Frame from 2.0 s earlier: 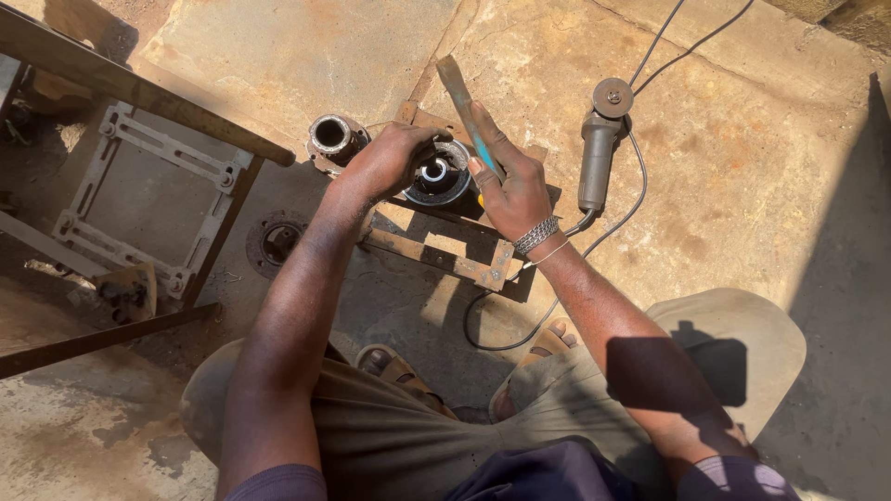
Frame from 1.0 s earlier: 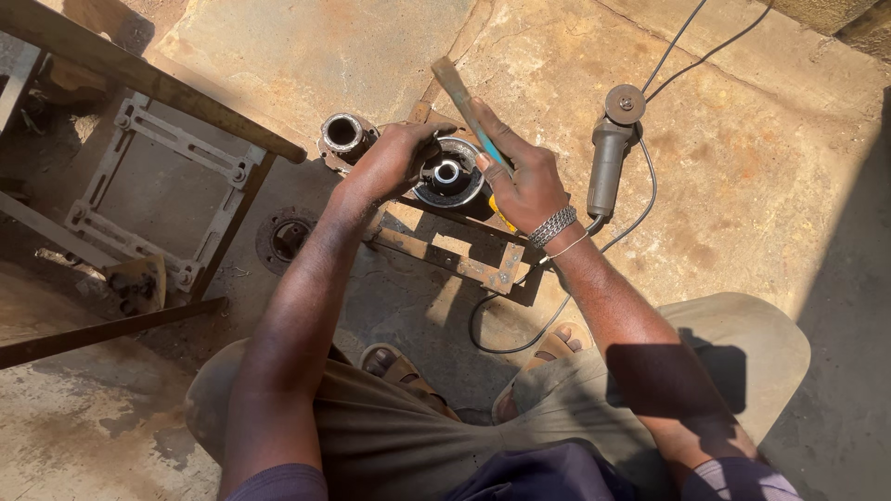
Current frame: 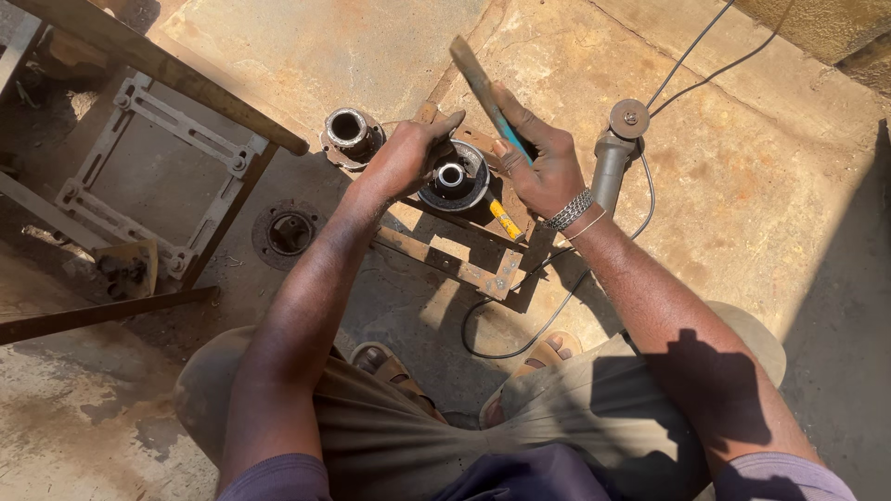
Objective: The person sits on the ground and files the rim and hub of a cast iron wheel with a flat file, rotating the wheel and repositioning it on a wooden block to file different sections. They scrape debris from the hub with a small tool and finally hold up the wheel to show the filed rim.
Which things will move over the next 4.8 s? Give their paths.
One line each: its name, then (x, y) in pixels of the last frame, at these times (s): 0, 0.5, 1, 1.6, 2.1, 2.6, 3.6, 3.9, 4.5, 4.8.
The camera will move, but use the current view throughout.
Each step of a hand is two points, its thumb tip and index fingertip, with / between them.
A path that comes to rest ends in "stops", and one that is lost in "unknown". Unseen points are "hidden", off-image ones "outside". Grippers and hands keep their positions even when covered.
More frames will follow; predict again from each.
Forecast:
flat steel chisel with teal paint: (491, 103) (480, 121) (471, 136) (481, 116) (469, 137) (478, 121) (486, 126) (475, 145) (471, 139) (470, 134)
left hand: (450, 151)/(462, 119) (445, 151)/(460, 127) (454, 154)/(449, 148) (448, 145)/(445, 143) (448, 152)/(441, 153) (444, 140)/(448, 137) (442, 142)/(454, 128) (447, 151)/(447, 143) stops
right hand: (496, 136)/(499, 76) (492, 155)/(483, 108) (488, 168)/(474, 121) (500, 155)/(487, 108) (490, 169)/(472, 125) (490, 158)/(483, 107) (494, 161)/(489, 105) (482, 171)/(470, 126) (483, 164)/(469, 119) (479, 163)/(468, 116)

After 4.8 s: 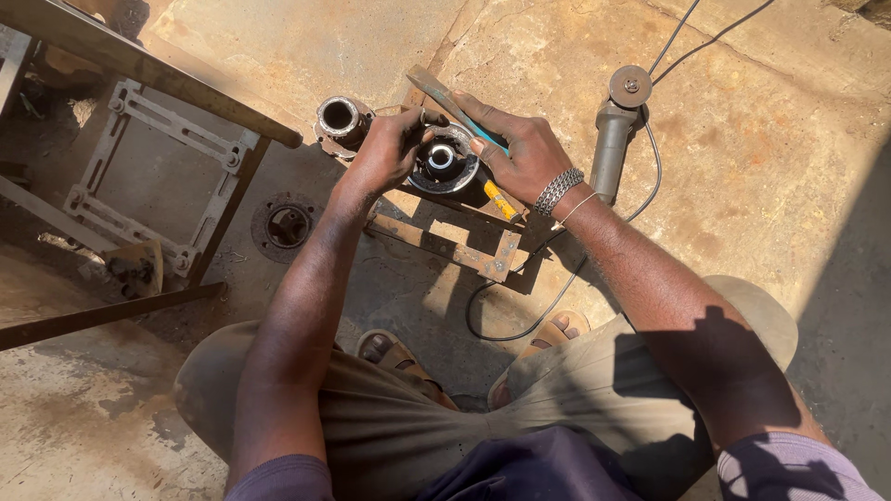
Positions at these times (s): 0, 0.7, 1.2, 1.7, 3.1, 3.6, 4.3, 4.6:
flat steel chisel with teal paint: (459, 114) (488, 66) (462, 112) (464, 64) (457, 105) (486, 70) stops
right hand: (470, 144)/(456, 95) (487, 103)/(486, 40) (483, 139)/(462, 94) (468, 107)/(462, 46) (463, 137)/(448, 80) (483, 105)/(493, 40) (473, 108)/(477, 42) (470, 114)/(483, 42)

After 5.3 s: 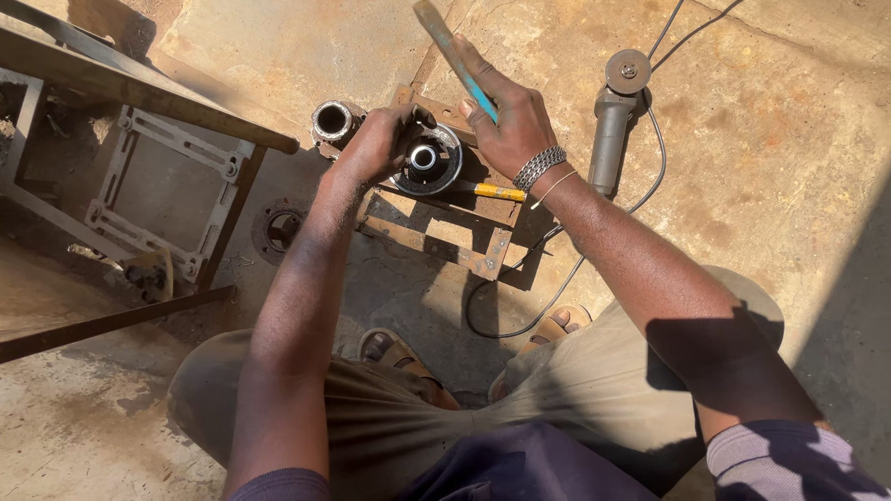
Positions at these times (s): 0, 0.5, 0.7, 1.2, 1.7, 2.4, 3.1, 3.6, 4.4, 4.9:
flat steel chisel with teal paint: (461, 67) (457, 69) (434, 96) (467, 56) (434, 83) (455, 54) (441, 55) (436, 71) (420, 123) (455, 51)
right hand: (465, 117)/(461, 49) (458, 106)/(457, 35) (457, 134)/(435, 74) (453, 84)/(455, 17) (433, 116)/(424, 48) (445, 84)/(444, 12) (445, 106)/(433, 33) (437, 120)/(425, 58) (434, 144)/(412, 81) (436, 95)/(441, 17)

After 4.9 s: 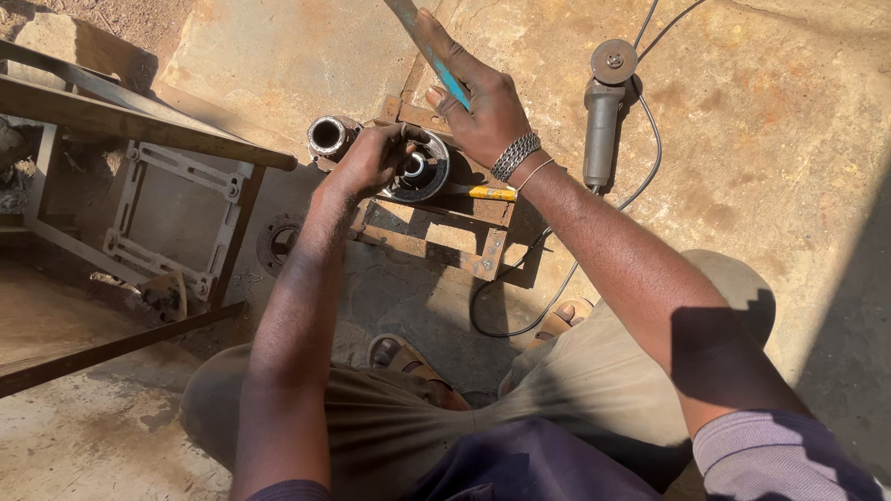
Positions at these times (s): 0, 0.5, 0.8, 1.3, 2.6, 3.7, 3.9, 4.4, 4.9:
flat steel chisel with teal paint: (434, 58) (412, 138) (419, 118) (421, 105) (608, 101) (554, 120) (560, 117) (551, 125) (542, 131)
thin dark metal rod: (404, 143) (400, 141) (398, 139) (394, 137) (567, 66) (502, 89) (507, 87) (494, 96) (487, 103)
round cast iron wheel with hub: (414, 166) (414, 166) (414, 166) (414, 166) (430, 155) (424, 158) (426, 159) (427, 159) (416, 162)
left hand: (417, 148)/(423, 142) (415, 148)/(418, 142) (414, 146)/(411, 142) (410, 145)/(415, 138) (473, 173)/(400, 109) (470, 178)/(390, 105) (467, 183)/(390, 110) (467, 191)/(398, 123) (433, 164)/(357, 105)
right hand: (421, 103)/(416, 27) (432, 150)/(409, 90) (430, 134)/(415, 61) (421, 146)/(413, 79) (573, 104)/(579, 84) (524, 131)/(530, 119) (532, 134)/(537, 123) (521, 147)/(529, 133) (514, 148)/(521, 137)

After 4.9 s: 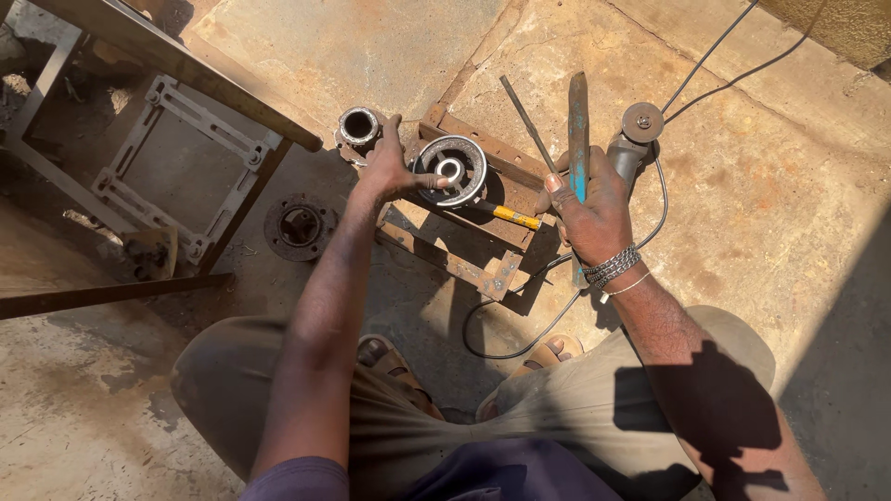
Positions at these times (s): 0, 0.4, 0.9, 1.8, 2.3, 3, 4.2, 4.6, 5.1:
flat steel chisel with teal paint: (579, 170) (582, 167) (523, 179) (525, 187) (464, 97) (478, 98) (476, 104) (464, 136) (491, 113)
thin dark metal rod: (533, 132) (536, 130) (477, 134) (430, 133) (448, 150) (441, 151) stops
left hand: (455, 177)/(393, 103) (336, 130)/(310, 118) (476, 114)/(480, 115) (441, 139)/(438, 125) (451, 147)/(458, 136) (444, 149)/(444, 139) stops
right hand: (549, 179)/(558, 170) (554, 177)/(560, 171) (498, 185)/(508, 177) (513, 187)/(511, 183) (477, 132)/(466, 81) (473, 130)/(464, 79) (473, 137)/(476, 79) (474, 160)/(456, 114) (491, 145)/(480, 92)

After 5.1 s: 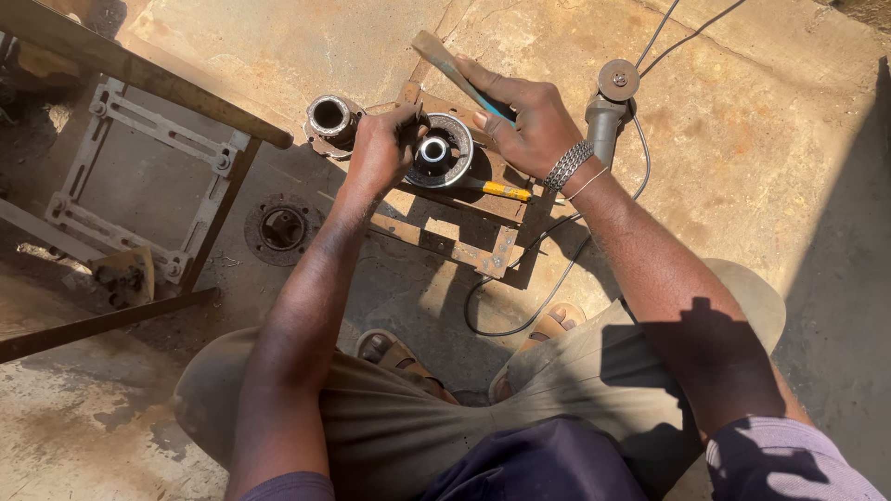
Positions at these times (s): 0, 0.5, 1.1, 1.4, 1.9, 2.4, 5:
flat steel chisel with teal paint: (469, 86) (484, 49) (502, 129) (430, 274) hidden hidden hidden
thin dark metal rod: (418, 125) (415, 127) (388, 117) (400, 108) (405, 112) (412, 114) (415, 128)
yellow-handled chisel: (498, 189) (498, 189) (498, 189) (498, 189) (491, 187) (506, 107) (449, 112)
left hand: (422, 128)/(422, 116) (421, 132)/(420, 123) (397, 106)/(399, 101) (402, 83)/(407, 76) (411, 88)/(415, 84) (422, 114)/(419, 104) (421, 128)/(425, 118)
right hand: (472, 120)/(456, 64) (469, 85)/(475, 17) (501, 161)/(507, 140) (445, 294)/(445, 272) (494, 186)/(501, 162) (512, 121)/(521, 115) (459, 105)/(461, 98)

